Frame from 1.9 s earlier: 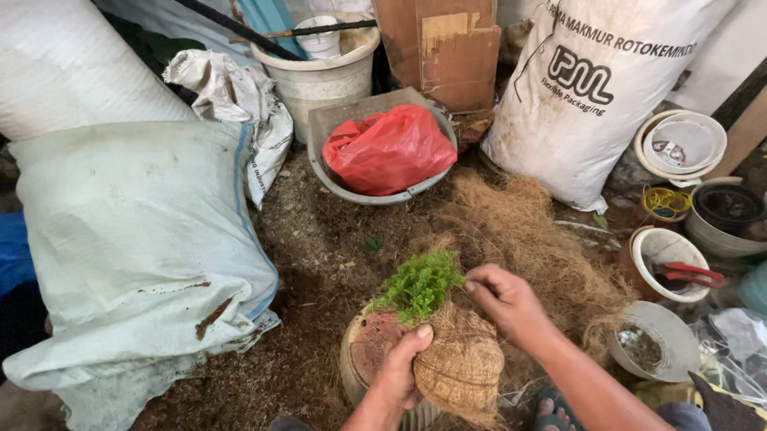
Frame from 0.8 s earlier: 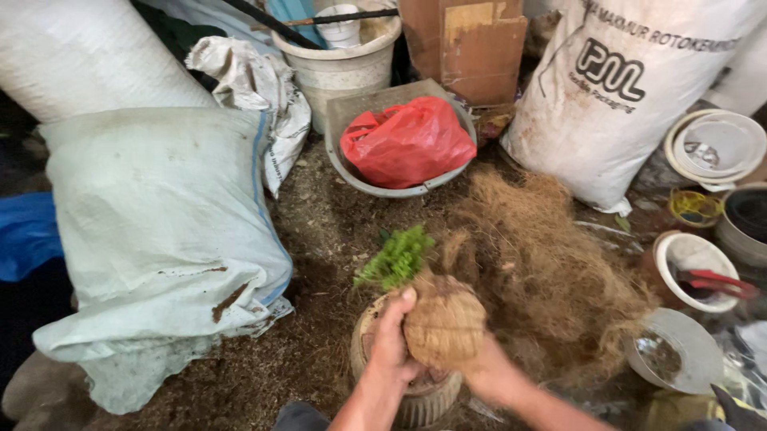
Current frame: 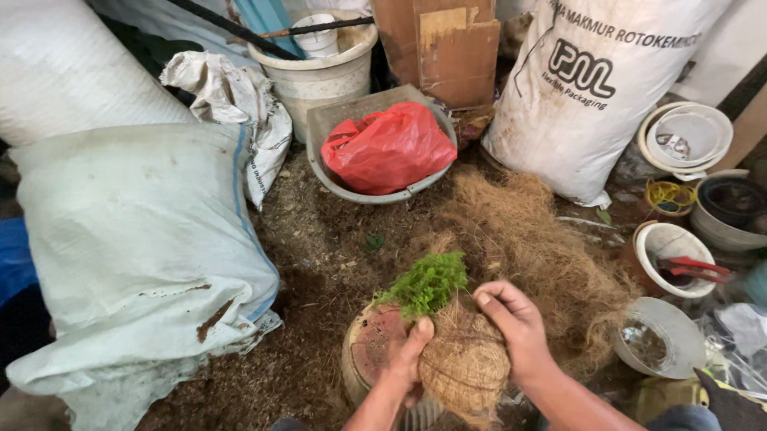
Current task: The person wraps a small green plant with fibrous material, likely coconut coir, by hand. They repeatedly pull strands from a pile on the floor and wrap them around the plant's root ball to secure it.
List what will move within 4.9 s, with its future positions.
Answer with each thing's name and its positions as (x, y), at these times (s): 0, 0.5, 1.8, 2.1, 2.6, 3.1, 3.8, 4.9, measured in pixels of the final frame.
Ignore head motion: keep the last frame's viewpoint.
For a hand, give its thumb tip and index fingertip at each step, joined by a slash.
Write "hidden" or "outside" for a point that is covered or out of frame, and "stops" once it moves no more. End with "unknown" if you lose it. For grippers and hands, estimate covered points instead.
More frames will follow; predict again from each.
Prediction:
green plant with coir-wrapped root ball: (454, 340) (449, 341) (421, 307) (440, 332) (424, 314) (413, 305) (435, 326) (455, 343)
left hand: (430, 323)/(421, 316) (433, 328)/(435, 325) (407, 293)/(399, 297) (423, 307)/(437, 312) (417, 296)/(401, 296) (390, 290)/(402, 293) (411, 317)/(427, 294) (438, 317)/(445, 331)
right hand: (483, 298)/(478, 299) (471, 292)/(468, 289) (463, 368)/(456, 357) (458, 298)/(458, 288) (458, 335)/(453, 329) (434, 389)/(427, 383) (452, 314)/(447, 303) (478, 295)/(474, 295)

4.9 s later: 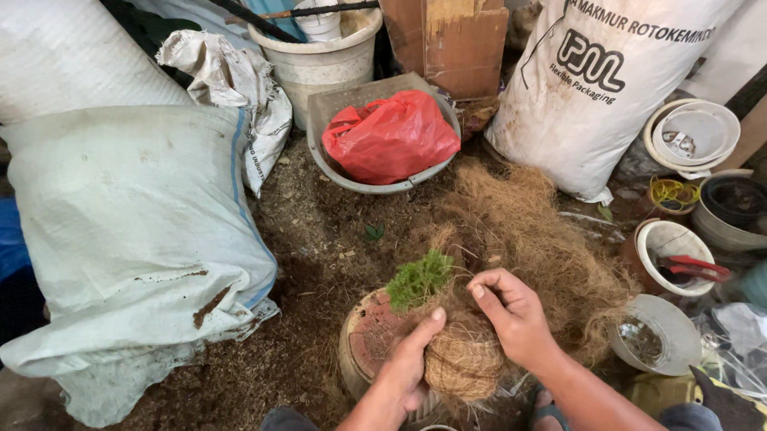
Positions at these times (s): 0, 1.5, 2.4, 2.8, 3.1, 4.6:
green plant with coir-wrapped root ball: (453, 335) (426, 305) (410, 296) (427, 320) (424, 320) (451, 341)
left hand: (436, 310)/(443, 323) (417, 292)/(401, 294) (387, 273)/(397, 281) (419, 292)/(397, 298) (405, 284)/(425, 293) (427, 311)/(446, 314)
right hand: (477, 288)/(472, 287) (432, 371)/(423, 349) (429, 375)/(425, 368) (468, 328)/(462, 318) (444, 334)/(441, 318) (467, 294)/(462, 294)

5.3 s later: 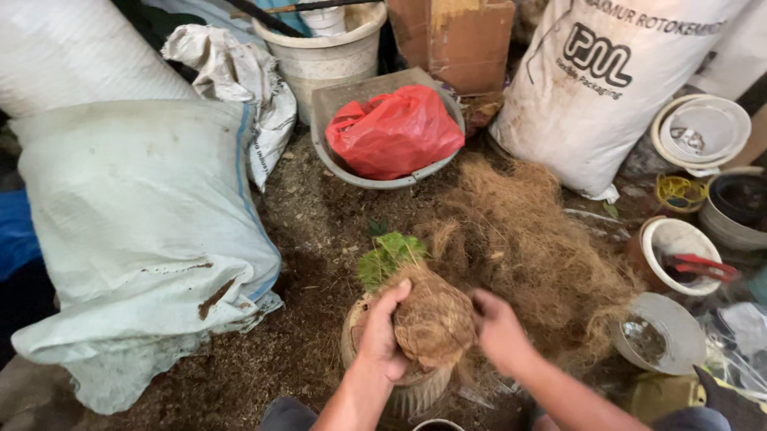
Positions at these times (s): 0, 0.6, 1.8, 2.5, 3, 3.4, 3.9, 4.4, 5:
green plant with coir-wrapped root ball: (427, 308) (445, 325) (426, 302) (417, 299) (424, 309) (426, 302) (462, 323) (447, 327) (427, 311)
left hand: (407, 283)/(426, 286) (439, 300)/(445, 305) (419, 283)/(409, 289) (408, 275)/(408, 281) (407, 288)/(418, 285) (414, 288)/(411, 289) (432, 304)/(433, 311) (425, 306)/(441, 311) (414, 280)/(431, 292)
right hand: (463, 313)/(457, 307) (473, 294)/(466, 288) (448, 368)/(444, 359) (450, 385)/(445, 376) (455, 338)/(449, 322) (449, 358)/(440, 346) (492, 287)/(486, 286) (471, 292)/(468, 288) (464, 329)/(459, 321)

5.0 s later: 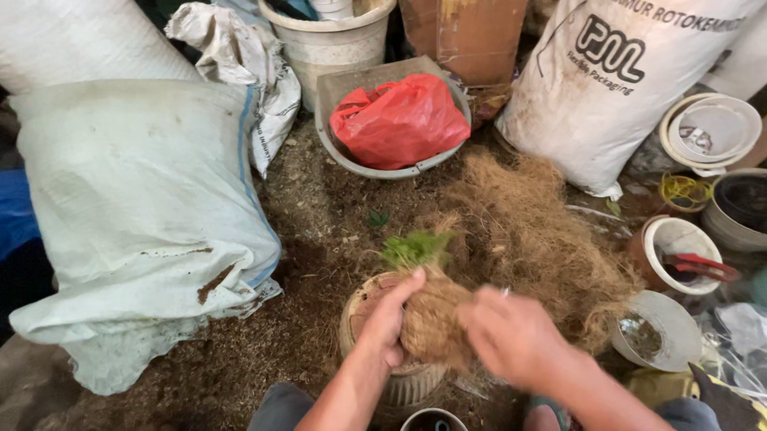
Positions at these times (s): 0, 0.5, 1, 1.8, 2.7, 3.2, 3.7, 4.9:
green plant with coir-wrapped root ball: (433, 304) (415, 288) (448, 320) (432, 305) (421, 298) (433, 306) (426, 305) (427, 307)
left hand: (421, 273)/(437, 286) (383, 258)/(418, 264) (425, 280)/(444, 293) (405, 272)/(437, 282) (385, 275)/(420, 275) (411, 278)/(439, 286) (396, 269)/(423, 280) (413, 270)/(424, 280)
right hand: (470, 323)/(465, 316) (437, 383)/(433, 371) (469, 276)/(467, 273) (478, 294)/(472, 285) (460, 328)/(455, 316) (479, 323)/(471, 308) (448, 345)/(440, 333) (464, 374)/(458, 366)

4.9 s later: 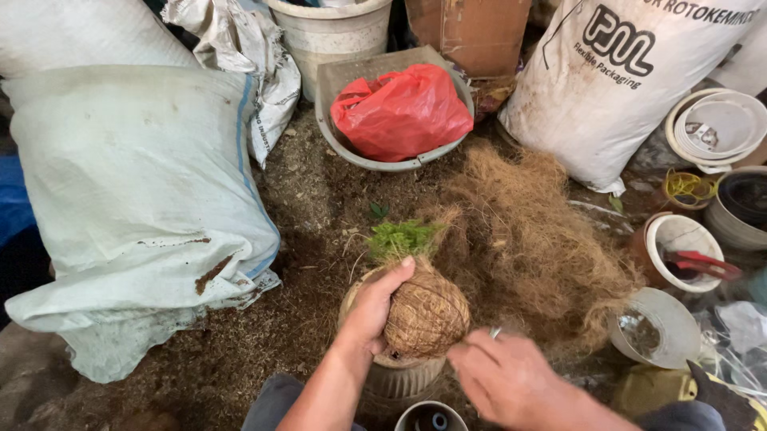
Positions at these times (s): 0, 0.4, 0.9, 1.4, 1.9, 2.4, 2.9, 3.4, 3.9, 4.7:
green plant with coir-wrapped root ball: (423, 298) (443, 312) (424, 287) (464, 283) (459, 302) (466, 302) (466, 291) (456, 288) (444, 293) (467, 297)
left hand: (409, 261)/(421, 271) (422, 274)/(438, 280) (398, 270)/(407, 269) (456, 312)/(430, 263) (405, 285)/(431, 280) (411, 288)/(435, 285) (408, 281)/(449, 281) (396, 290)/(433, 279) (381, 299)/(419, 279) (412, 281)/(443, 281)
right hand: (460, 366)/(455, 357) (452, 301)/(451, 286) (464, 341)/(455, 310) (502, 278)/(472, 270) (495, 288)/(463, 284) (506, 287)/(469, 284) (515, 264)/(465, 263) (449, 330)/(447, 287) (448, 354)/(457, 276) (468, 318)/(461, 286)

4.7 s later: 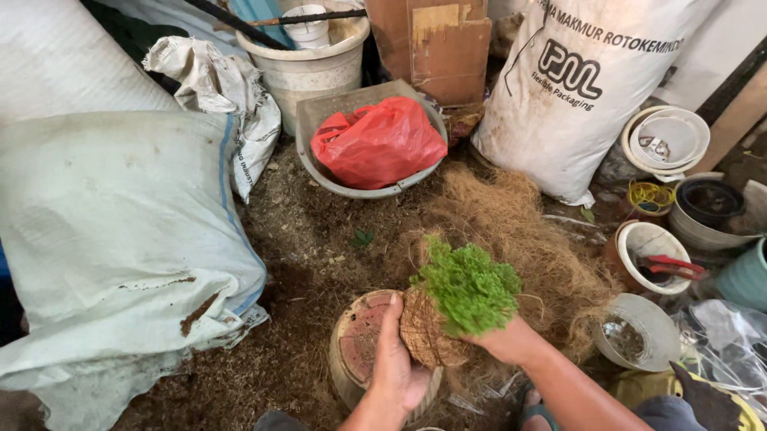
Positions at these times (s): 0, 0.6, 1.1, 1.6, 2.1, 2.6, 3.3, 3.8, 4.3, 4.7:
green plant with coir-wrapped root ball: (452, 310) (450, 307) (449, 330) (432, 313) (418, 310) (433, 309) (467, 306) (460, 312) (448, 301) (458, 310)
left hand: (398, 298)/(428, 296) (387, 305)/(409, 280) (405, 300)/(431, 306) (388, 308)/(420, 298) (380, 313)/(411, 295) (390, 314)/(414, 302) (383, 300)/(416, 293) (402, 305)/(438, 295) (386, 308)/(406, 290) (408, 303)/(418, 296)
right hand: (454, 331)/(446, 300) (439, 338)/(432, 308) (452, 365)/(438, 331) (444, 341)/(437, 296) (460, 299)/(439, 274) (470, 289)/(440, 287) (475, 285)/(445, 286) (472, 286)/(454, 286) (446, 309)/(449, 286) (437, 339)/(439, 282)

